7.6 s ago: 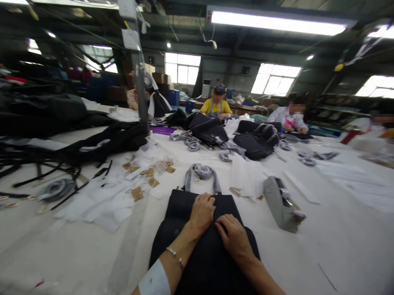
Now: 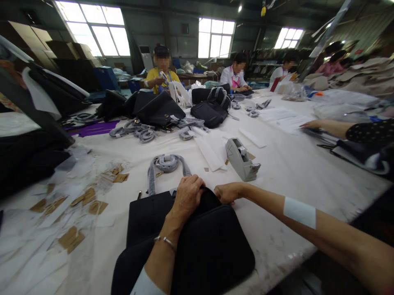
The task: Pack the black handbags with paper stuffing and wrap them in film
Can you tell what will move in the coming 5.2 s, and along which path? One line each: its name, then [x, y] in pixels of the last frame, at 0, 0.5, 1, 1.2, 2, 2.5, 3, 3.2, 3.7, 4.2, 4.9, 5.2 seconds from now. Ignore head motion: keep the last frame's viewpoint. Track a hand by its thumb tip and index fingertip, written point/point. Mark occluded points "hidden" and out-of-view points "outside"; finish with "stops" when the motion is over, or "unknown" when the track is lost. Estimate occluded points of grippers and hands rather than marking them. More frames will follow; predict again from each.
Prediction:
black handbag: [183, 240] [183, 240] [183, 241] [183, 240] [182, 238] [182, 235] [182, 233] [182, 233] [182, 230] [183, 231] [183, 257] [183, 257]
white foam sheet: [212, 152] [212, 152] [212, 152] [212, 152] [212, 152] [212, 152] [212, 152] [212, 152] [212, 152] [209, 148] [199, 200] [182, 213]
left hand: [203, 188]/[205, 188] [204, 188]/[205, 188] [203, 187]/[204, 186] [204, 188]/[204, 186] [203, 186]/[202, 185] [203, 186]/[203, 184] [203, 186]/[203, 183] [204, 186]/[203, 183] [212, 192]/[212, 183] [203, 181]/[204, 176] [204, 192]/[207, 181] [188, 217]/[189, 193]
right hand: [224, 207]/[224, 206] [218, 200]/[219, 200] unknown

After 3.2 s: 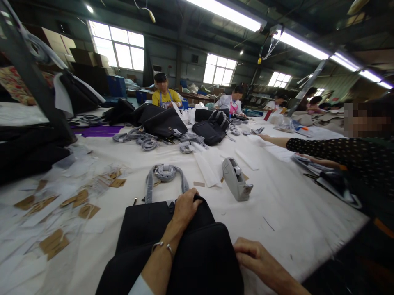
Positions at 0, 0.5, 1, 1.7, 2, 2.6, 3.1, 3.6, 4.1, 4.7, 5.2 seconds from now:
black handbag: [172, 250] [171, 248] [173, 247] [173, 273] [173, 273] [185, 256] [176, 254] stops
white foam sheet: [209, 168] [209, 168] [207, 164] [196, 213] [181, 226] [24, 271] [107, 222] [104, 215] [105, 218] [114, 223] [126, 210]
left hand: [200, 201]/[199, 198] [207, 208]/[208, 199] [199, 195]/[201, 190] [202, 204]/[205, 195] [189, 224]/[189, 202] [53, 255]/[46, 259] [116, 227]/[110, 232] [120, 226]/[119, 219] [119, 257]/[124, 250] [108, 276]/[105, 279] [121, 248]/[118, 259]
right hand: [236, 257]/[235, 263] [232, 226]/[230, 228] [208, 178]/[208, 171] [216, 188]/[207, 180] [190, 204]/[188, 193] [129, 230]/[113, 237] [141, 224]/[130, 230] [140, 222]/[128, 230] [140, 220]/[128, 230] [141, 218]/[128, 228] [141, 217]/[130, 225]

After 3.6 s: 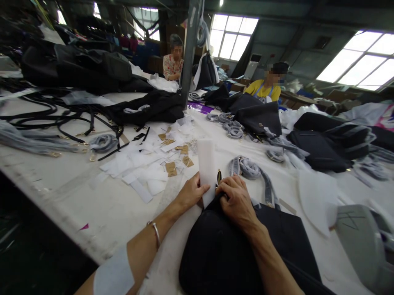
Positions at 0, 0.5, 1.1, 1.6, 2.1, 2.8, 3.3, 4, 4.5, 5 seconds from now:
white foam sheet: [207, 170] [213, 175] [223, 184] [224, 179] [221, 181] [207, 197] [208, 198] [207, 194] [214, 186] [211, 183]
left hand: [211, 186]/[209, 180] [209, 210]/[210, 207] [202, 218]/[201, 218] [207, 204]/[204, 210] [214, 196]/[209, 196] [198, 222]/[199, 213] [204, 231]/[208, 215] [205, 228]/[209, 218] [200, 225]/[204, 227] [205, 189]/[200, 187]
right hand: [226, 196]/[217, 195] [229, 195]/[219, 195] [229, 193]/[219, 194] [229, 193]/[221, 193] [228, 191]/[221, 189] [219, 189]/[215, 180] [217, 188]/[214, 180] [218, 185]/[217, 178] [219, 187]/[219, 182] [220, 187]/[220, 182]

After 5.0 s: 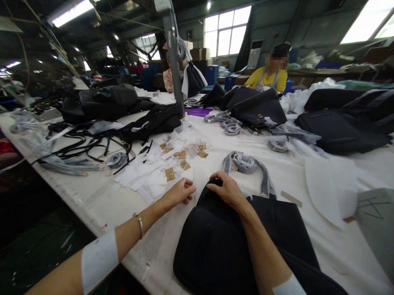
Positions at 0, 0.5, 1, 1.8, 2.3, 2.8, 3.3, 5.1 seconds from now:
black handbag: [240, 244] [238, 243] [239, 242] [238, 242] [238, 241] [239, 240] [237, 237] [238, 236]
white foam sheet: [200, 182] [204, 177] [201, 190] [194, 204] hidden hidden hidden hidden
left hand: [197, 189]/[195, 187] [209, 193]/[208, 191] [188, 210]/[187, 212] [205, 191]/[199, 198] [189, 213]/[195, 211] [195, 219]/[203, 215] [189, 236]/[204, 225] unknown

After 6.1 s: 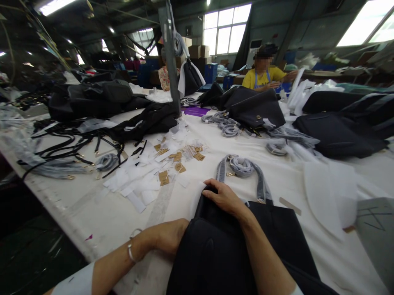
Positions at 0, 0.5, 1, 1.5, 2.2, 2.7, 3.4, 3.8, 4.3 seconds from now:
left hand: [192, 258]/[192, 257] [196, 273]/[208, 239] [187, 267]/[192, 257] [180, 281]/[170, 292] outside/[179, 288] [173, 290]/[178, 268] [179, 268]/[183, 275] [196, 192]/[192, 198] [201, 191]/[195, 199]
right hand: [205, 193]/[201, 188] [204, 194]/[201, 189] [204, 194]/[201, 187] [206, 201]/[200, 188] [206, 199]/[200, 187] [206, 197]/[200, 186] [206, 195]/[200, 185] [206, 190]/[203, 184] [207, 187]/[205, 187]

